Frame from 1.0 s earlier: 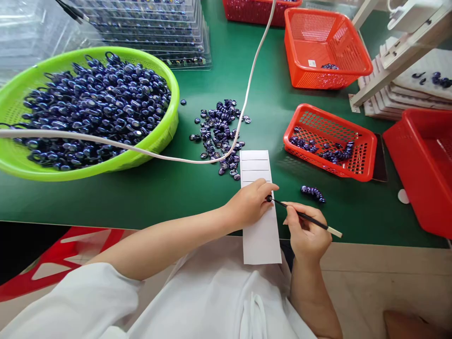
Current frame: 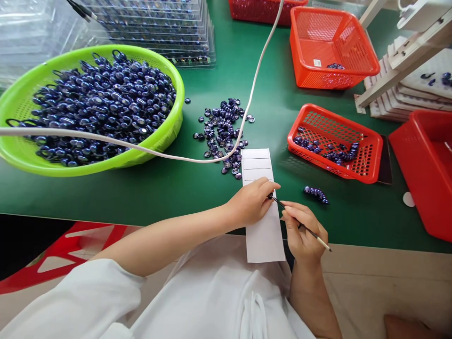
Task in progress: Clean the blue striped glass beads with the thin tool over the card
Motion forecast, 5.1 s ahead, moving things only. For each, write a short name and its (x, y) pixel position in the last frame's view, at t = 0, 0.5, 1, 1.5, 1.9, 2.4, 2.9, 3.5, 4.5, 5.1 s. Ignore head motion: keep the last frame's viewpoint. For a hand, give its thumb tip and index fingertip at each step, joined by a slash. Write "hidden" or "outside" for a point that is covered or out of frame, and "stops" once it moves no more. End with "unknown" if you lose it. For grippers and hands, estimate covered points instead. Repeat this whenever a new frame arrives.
thin black tool with pale end: (302, 225) (308, 217) (304, 216) (305, 215) (338, 229) (359, 234) (355, 232) (314, 216) (286, 207) (295, 210)
blue striped glass bead: (270, 196) (269, 196) (269, 197) (269, 197) (288, 194) (309, 190) (304, 192) hidden hidden hidden
left hand: (267, 197)/(279, 189) (267, 197)/(280, 187) (267, 198)/(279, 189) (267, 199)/(280, 189) (237, 165)/(251, 157) (308, 196)/(312, 188) (300, 193)/(303, 190) (247, 201)/(256, 200) (240, 210)/(248, 209) (239, 209)/(249, 207)
right hand: (285, 216)/(285, 211) (291, 210)/(293, 204) (286, 210)/(286, 206) (289, 207)/(289, 204) (321, 216)/(324, 215) (349, 218)/(348, 220) (343, 217)/(344, 219) (297, 209)/(298, 208) (271, 204)/(275, 204) (280, 206)/(282, 206)

